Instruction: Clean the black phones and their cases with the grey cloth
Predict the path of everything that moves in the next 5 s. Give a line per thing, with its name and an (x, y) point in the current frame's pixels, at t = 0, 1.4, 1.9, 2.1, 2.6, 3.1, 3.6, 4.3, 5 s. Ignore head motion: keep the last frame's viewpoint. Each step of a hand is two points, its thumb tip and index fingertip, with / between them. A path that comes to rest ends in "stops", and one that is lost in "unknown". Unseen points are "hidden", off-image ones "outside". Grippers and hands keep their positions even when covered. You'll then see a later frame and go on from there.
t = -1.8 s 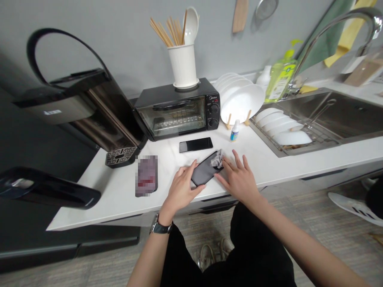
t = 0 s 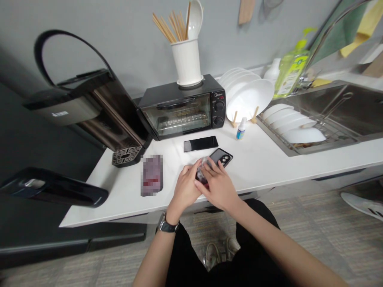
small grey cloth: (202, 170) (208, 172) (215, 160) (201, 171) (222, 162) (202, 170) (216, 158) (223, 159) (211, 173)
right hand: (194, 183)/(199, 168) (215, 185)/(211, 174) (210, 166)/(213, 157) (199, 182)/(200, 170) (224, 175)/(226, 163) (197, 181)/(203, 165) (212, 168)/(214, 157) (220, 174)/(224, 159) (212, 185)/(207, 176)

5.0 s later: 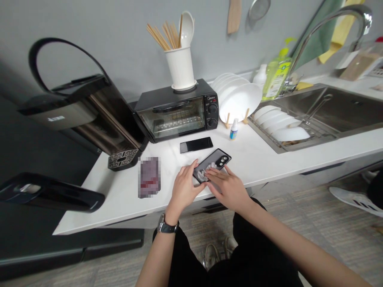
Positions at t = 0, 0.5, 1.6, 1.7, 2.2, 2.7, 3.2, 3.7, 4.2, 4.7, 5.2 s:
small grey cloth: (208, 171) (208, 160) (197, 168) (198, 171) (204, 157) (212, 153) (214, 152) (205, 162) (204, 170) (214, 156) (199, 173)
right hand: (209, 182)/(204, 175) (202, 168)/(207, 158) (192, 180)/(196, 167) (193, 187)/(193, 175) (199, 174)/(205, 160) (206, 163)/(212, 152) (211, 166)/(213, 155) (206, 180)/(206, 164) (204, 178)/(201, 171) (210, 171)/(209, 161) (204, 186)/(200, 172)

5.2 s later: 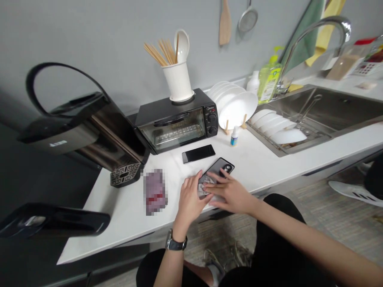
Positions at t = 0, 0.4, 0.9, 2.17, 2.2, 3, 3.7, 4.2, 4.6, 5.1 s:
small grey cloth: (206, 184) (209, 178) (224, 158) (232, 169) (233, 168) (220, 173) (227, 164) (210, 182) (217, 171) (218, 169)
left hand: (210, 193)/(203, 171) (213, 193)/(204, 170) (217, 192)/(207, 169) (202, 184)/(194, 166) (201, 182)/(194, 165) (212, 185)/(213, 189) (215, 180)/(215, 186) (211, 184)/(214, 188) (212, 181)/(213, 186) (214, 181)/(214, 187)
right hand: (212, 198)/(206, 183) (213, 189)/(209, 179) (222, 177)/(219, 167) (243, 159)/(238, 164) (245, 158)/(240, 163) (215, 186)/(207, 178) (228, 165)/(226, 161) (216, 186)/(209, 178) (219, 179)/(215, 165) (228, 172)/(219, 165)

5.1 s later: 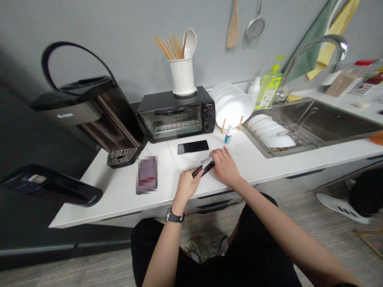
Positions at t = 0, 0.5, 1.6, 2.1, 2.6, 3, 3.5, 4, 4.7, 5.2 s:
small grey cloth: (208, 161) (190, 172) (208, 159) (190, 169) (212, 156) (192, 171) (211, 155) (191, 170) (192, 168) (212, 156)
left hand: (202, 171)/(202, 176) (195, 174)/(199, 178) (202, 170)/(201, 175) (195, 174)/(200, 177) (202, 170)/(201, 176) (195, 175)/(199, 177) (202, 169)/(200, 177) unknown
right hand: (216, 164)/(209, 157) (195, 188)/(186, 172) (215, 160)/(209, 155) (195, 190)/(186, 172) (218, 160)/(214, 151) (195, 189)/(187, 171) (216, 162)/(213, 150) (201, 187)/(191, 169) (199, 192)/(188, 172) (215, 164)/(212, 151)

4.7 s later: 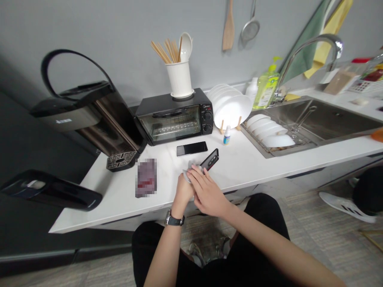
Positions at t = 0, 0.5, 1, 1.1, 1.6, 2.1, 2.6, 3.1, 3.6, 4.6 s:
small grey cloth: (191, 170) (212, 157) (192, 174) (197, 171) (193, 173) (211, 157) (201, 165) (191, 172) (197, 164) (201, 152)
left hand: (196, 176)/(199, 178) (201, 172)/(201, 179) (197, 176)/(200, 180) (199, 174)/(200, 178) (197, 175)/(200, 181) (201, 171)/(200, 179) (199, 173)/(200, 179) (194, 177)/(199, 179) (197, 173)/(200, 176) (203, 158)/(204, 164)
right hand: (198, 194)/(188, 174) (214, 166)/(212, 153) (198, 193)/(188, 174) (206, 183)/(197, 166) (198, 187)/(193, 168) (217, 168)/(210, 152) (210, 179)/(200, 161) (199, 191)/(187, 173) (205, 179)/(192, 166) (210, 152)/(200, 147)

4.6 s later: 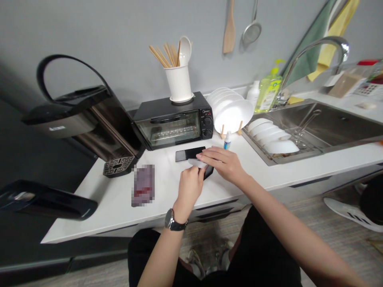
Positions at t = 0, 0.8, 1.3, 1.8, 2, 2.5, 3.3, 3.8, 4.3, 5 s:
black phone with grey-backed case: (205, 171) (202, 172) (198, 170) (201, 167) (203, 165) (201, 167) (200, 164) (200, 168) stops
small grey cloth: (199, 162) (195, 163) (193, 167) (197, 171) (202, 159) (199, 162) (198, 157) (197, 161) (195, 167) (198, 160)
left hand: (202, 167)/(203, 172) (196, 165)/(198, 166) (199, 170)/(201, 172) (199, 174)/(204, 174) (199, 173)/(203, 173) stops
right hand: (209, 162)/(198, 156) (200, 163)/(187, 159) (192, 172)/(191, 165) (195, 172)/(189, 170) (193, 170)/(195, 155) (191, 169)/(188, 156) (189, 169)/(193, 154) (190, 167)/(191, 155) (190, 168)/(186, 161) (189, 166)/(190, 156)

